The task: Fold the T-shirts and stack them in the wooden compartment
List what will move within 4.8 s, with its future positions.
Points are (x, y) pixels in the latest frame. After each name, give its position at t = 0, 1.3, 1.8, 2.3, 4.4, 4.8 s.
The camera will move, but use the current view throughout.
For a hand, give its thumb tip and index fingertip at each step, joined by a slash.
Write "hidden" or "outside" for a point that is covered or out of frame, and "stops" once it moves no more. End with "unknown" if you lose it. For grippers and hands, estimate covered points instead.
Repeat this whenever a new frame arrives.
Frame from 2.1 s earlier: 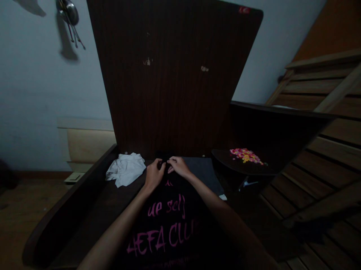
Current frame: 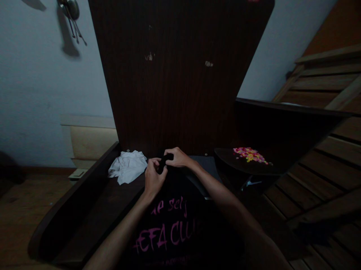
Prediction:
black T-shirt with pink lettering: (169, 221) (152, 183) (163, 189) (161, 189) (161, 192) (157, 194)
left hand: (164, 166)/(159, 165) (140, 148)/(141, 149) (161, 165)/(160, 165) (166, 165)/(165, 166) (162, 171)/(159, 172) (147, 182)/(146, 181)
right hand: (167, 161)/(164, 160) (192, 130)/(193, 132) (202, 142)/(202, 143) (200, 151)/(200, 151) (211, 174)/(209, 170) (211, 179)/(212, 177)

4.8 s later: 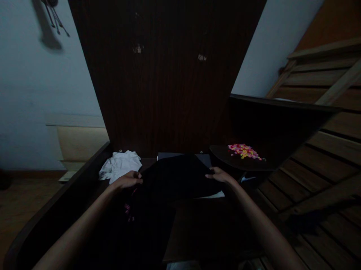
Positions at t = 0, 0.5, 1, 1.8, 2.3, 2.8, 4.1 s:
black T-shirt with pink lettering: (152, 195) (145, 191) (143, 192) (145, 194) (146, 193) (154, 182) (156, 187)
left hand: (141, 183)/(140, 182) (135, 172)/(133, 173) (129, 178)/(126, 174) (128, 185)/(129, 182) unknown
right hand: (206, 177)/(207, 175) (207, 177)/(208, 176) (193, 159)/(196, 161) (194, 155)/(192, 150) (200, 152)/(198, 149) (210, 158)/(207, 155) (204, 161)/(204, 158)

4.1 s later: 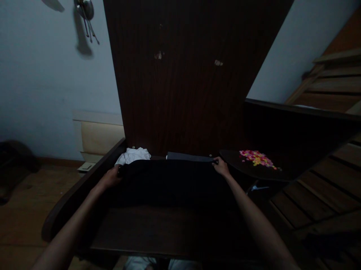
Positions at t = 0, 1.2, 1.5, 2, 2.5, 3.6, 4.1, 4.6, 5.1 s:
black T-shirt with pink lettering: (164, 184) (163, 180) (165, 175) (164, 181) (162, 181) (164, 180) (165, 180) (168, 182) (169, 181)
left hand: (120, 177)/(123, 169) (117, 152)/(117, 148) (111, 146)/(107, 141) (128, 151)/(128, 145) unknown
right hand: (213, 164)/(212, 161) (216, 160)/(218, 158) (225, 159)/(228, 156) (200, 162)/(197, 161) (177, 165)/(173, 160) (181, 168)/(177, 162) (177, 162)/(180, 161) (178, 164)/(180, 162) (179, 164)/(179, 161)

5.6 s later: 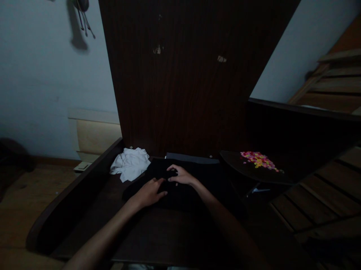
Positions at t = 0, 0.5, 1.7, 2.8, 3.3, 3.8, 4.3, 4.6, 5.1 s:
black T-shirt with pink lettering: (180, 187) (179, 187) (177, 189) (177, 189) (162, 184) (168, 186) (167, 188) (174, 182) (172, 181)
left hand: (165, 192)/(166, 181) (143, 208)/(147, 202) (130, 217)/(133, 211) (146, 225)/(146, 211) (98, 193)/(101, 193) (128, 203)/(129, 193) (129, 207)/(123, 193) (124, 210)/(131, 204) (122, 205)/(122, 209)
right hand: (167, 175)/(166, 171) (177, 177)/(172, 175) (176, 178)/(173, 174) (176, 170)/(173, 166) (140, 144)/(138, 142) (147, 163)/(145, 159) (150, 163)/(152, 159) (143, 183)/(144, 179) (153, 200)/(149, 190)

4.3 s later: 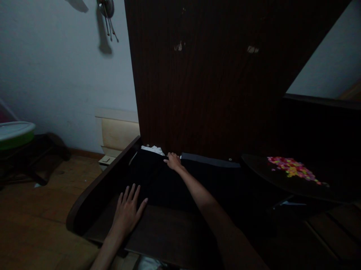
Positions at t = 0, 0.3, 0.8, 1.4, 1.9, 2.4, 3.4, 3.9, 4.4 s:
black T-shirt with pink lettering: (182, 187) (189, 183) (188, 182) (189, 183) (188, 184) (190, 184) (191, 185) (190, 186) (188, 187)
left hand: (145, 202)/(141, 188) (142, 204)/(148, 199) (140, 200)/(140, 203) unknown
right hand: (165, 161)/(167, 158) (159, 180)/(160, 177) (169, 198)/(164, 189) (158, 196)/(161, 195) (155, 163)/(155, 159) (154, 160)/(156, 155) (149, 154)/(148, 153) (151, 153)/(150, 150) (154, 152)/(153, 151)

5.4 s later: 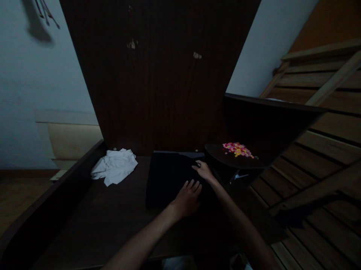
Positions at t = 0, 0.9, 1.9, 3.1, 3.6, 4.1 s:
black T-shirt with pink lettering: (176, 180) (182, 180) (183, 181) (187, 167) (179, 171) (179, 169)
left hand: (201, 204)/(203, 187) (200, 210)/(206, 201) (167, 168)/(164, 165) (173, 161)/(175, 158) (159, 163)/(160, 164) (160, 171)/(157, 161)
right hand: (191, 167)/(191, 164) (205, 166)/(207, 170) (204, 171)/(209, 171) (208, 164)/(208, 162) (199, 160)/(200, 159) (198, 169)/(199, 166)

